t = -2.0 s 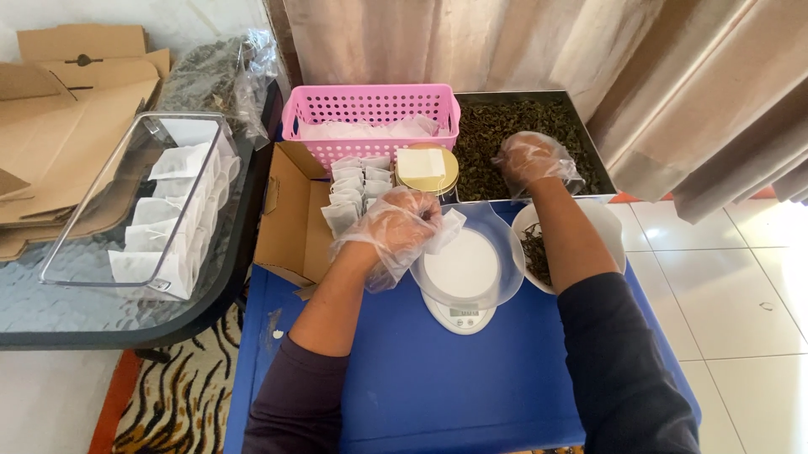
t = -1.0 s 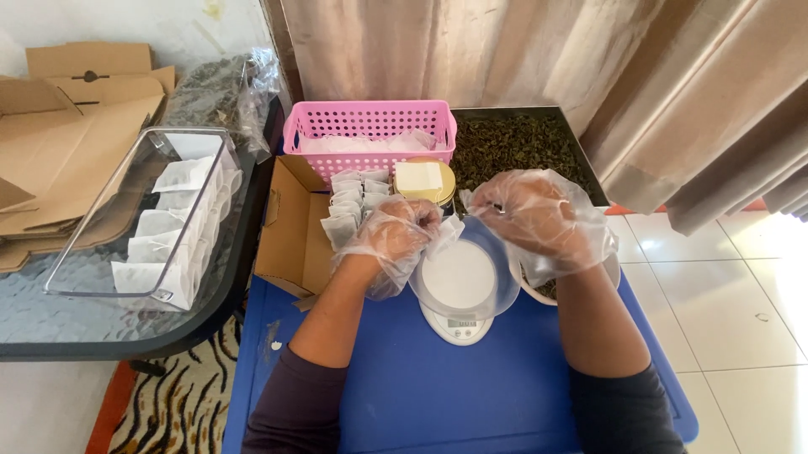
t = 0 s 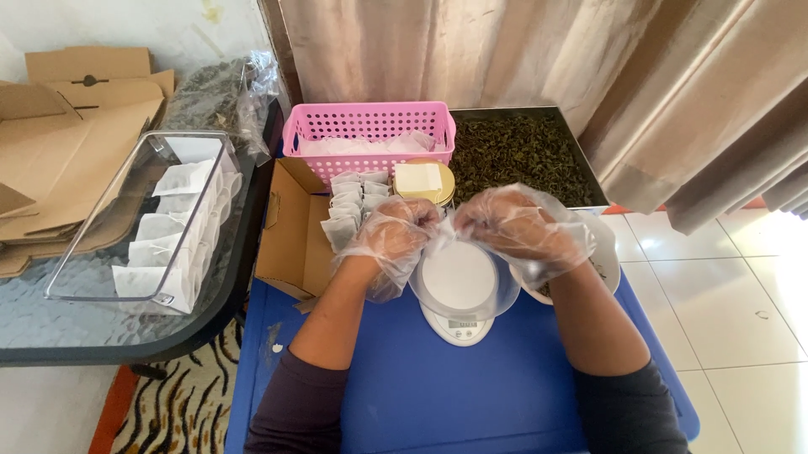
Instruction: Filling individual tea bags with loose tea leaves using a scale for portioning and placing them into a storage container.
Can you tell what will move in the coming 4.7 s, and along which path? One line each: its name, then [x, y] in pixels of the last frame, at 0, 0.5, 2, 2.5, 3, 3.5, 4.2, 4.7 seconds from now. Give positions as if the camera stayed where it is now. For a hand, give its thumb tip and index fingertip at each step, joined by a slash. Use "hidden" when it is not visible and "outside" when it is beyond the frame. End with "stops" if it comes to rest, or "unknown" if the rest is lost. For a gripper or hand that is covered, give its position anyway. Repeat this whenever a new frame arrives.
right hand: [454, 229]/[450, 227] [492, 188]/[485, 188] [478, 200]/[470, 198] [453, 220]/[466, 223] [456, 220]/[457, 219] [450, 205]/[456, 209] [457, 216]/[451, 213] [506, 174]/[497, 170]

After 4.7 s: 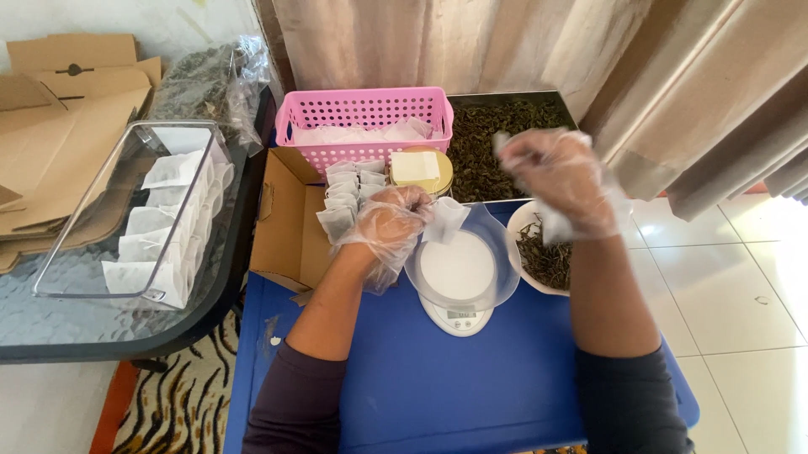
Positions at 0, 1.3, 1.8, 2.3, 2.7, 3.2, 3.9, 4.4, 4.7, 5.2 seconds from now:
left hand: [431, 214]/[436, 213] [436, 218]/[438, 214] [439, 215]/[441, 209] [432, 197]/[429, 203] [437, 222]/[448, 214] [440, 218]/[438, 220] [435, 215]/[440, 216] [445, 219]/[451, 222] [430, 218]/[437, 223] [419, 211]/[433, 211]
right hand: [506, 164]/[497, 159] [476, 189]/[471, 182] [456, 216]/[468, 209] [471, 202]/[469, 192] [476, 221]/[453, 202] [518, 171]/[511, 163] [502, 159]/[503, 155] [500, 152]/[491, 148] [478, 191]/[468, 185] [488, 243]/[460, 193]

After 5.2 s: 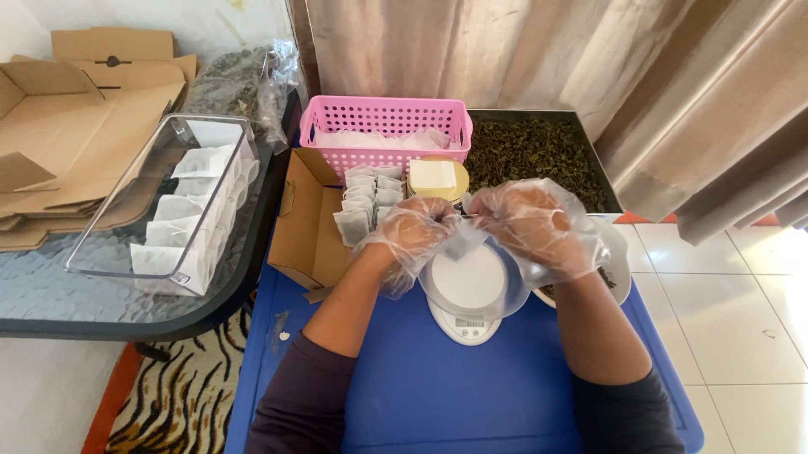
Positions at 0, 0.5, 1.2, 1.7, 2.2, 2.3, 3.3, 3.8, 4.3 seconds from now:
left hand: [435, 218]/[448, 219] [447, 212]/[453, 209] stops
right hand: [507, 251]/[482, 201] [475, 218]/[461, 205] [483, 211]/[476, 206] [480, 208]/[473, 204] [478, 205]/[473, 202] [477, 205]/[472, 202] [495, 206]/[487, 189] [534, 167]/[532, 164] [508, 178]/[518, 179]

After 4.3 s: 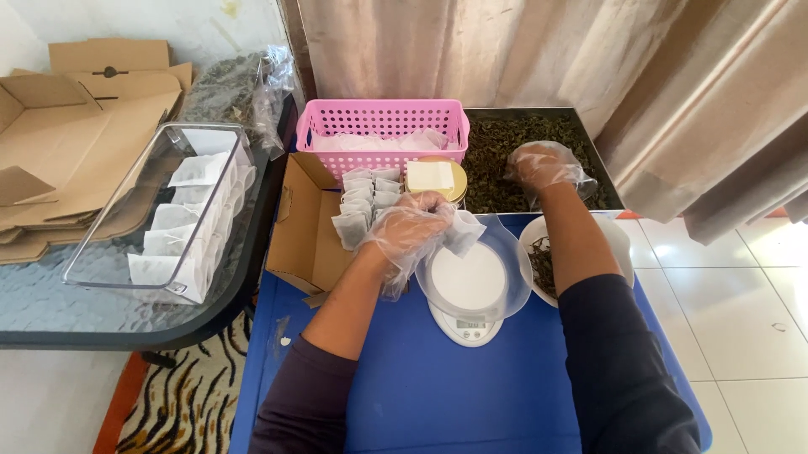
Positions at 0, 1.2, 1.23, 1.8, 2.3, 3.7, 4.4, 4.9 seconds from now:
right hand: [505, 179]/[516, 180] [483, 207]/[470, 204] [485, 206]/[471, 204] [522, 169]/[518, 169] [514, 168]/[508, 165] [530, 184]/[529, 175] [512, 165]/[505, 175] [493, 213]/[481, 210]

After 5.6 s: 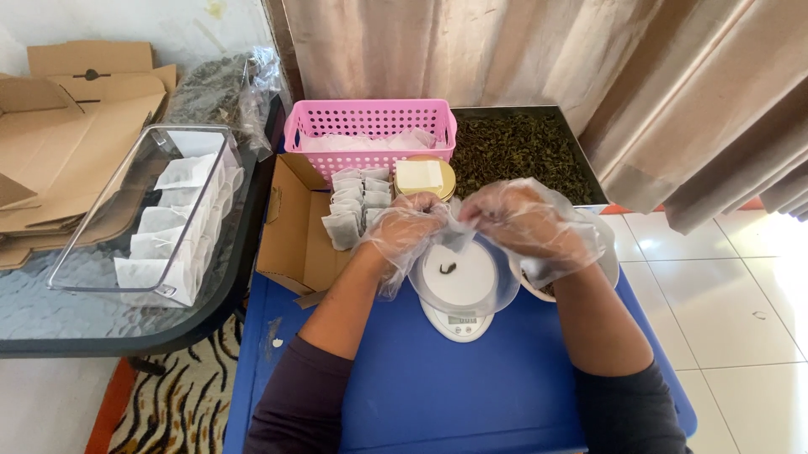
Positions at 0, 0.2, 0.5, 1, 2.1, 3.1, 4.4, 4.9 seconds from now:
white tea bag: [454, 233] [446, 222] [441, 223] [438, 224] [454, 235] stops
left hand: [443, 216]/[447, 219] [433, 209]/[437, 216] [425, 204]/[426, 212] [424, 202]/[426, 209] [445, 213]/[448, 215] [439, 215]/[447, 215] [440, 211]/[444, 217] [441, 218]/[447, 215]
right hand: [478, 211]/[457, 204] [489, 214]/[470, 201] [441, 226]/[426, 216] [433, 224]/[422, 218] [478, 207]/[463, 204] [497, 213]/[485, 204] [461, 224]/[448, 219] [462, 218]/[447, 215]

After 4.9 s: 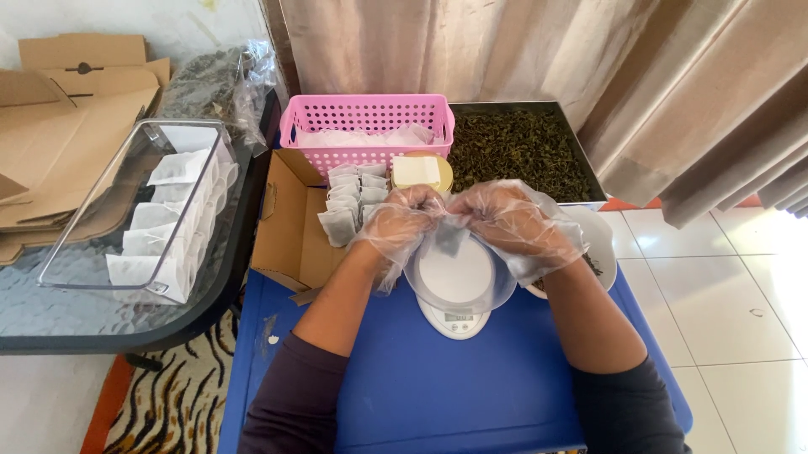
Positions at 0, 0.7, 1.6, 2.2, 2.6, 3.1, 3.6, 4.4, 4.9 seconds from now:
left hand: [438, 216]/[445, 212] [447, 215]/[449, 213] [446, 218]/[446, 216] [449, 222]/[449, 216] [450, 218]/[448, 210] [449, 218]/[449, 210] [449, 222]/[449, 213] [451, 215]/[452, 202] [527, 402]/[536, 431]
right hand: [459, 216]/[444, 212] [505, 188]/[489, 181] [500, 161]/[498, 161] [476, 218]/[465, 214] [475, 220]/[460, 210] [468, 229]/[461, 216] [471, 228]/[463, 213] [470, 223]/[466, 222] [473, 226]/[469, 231]

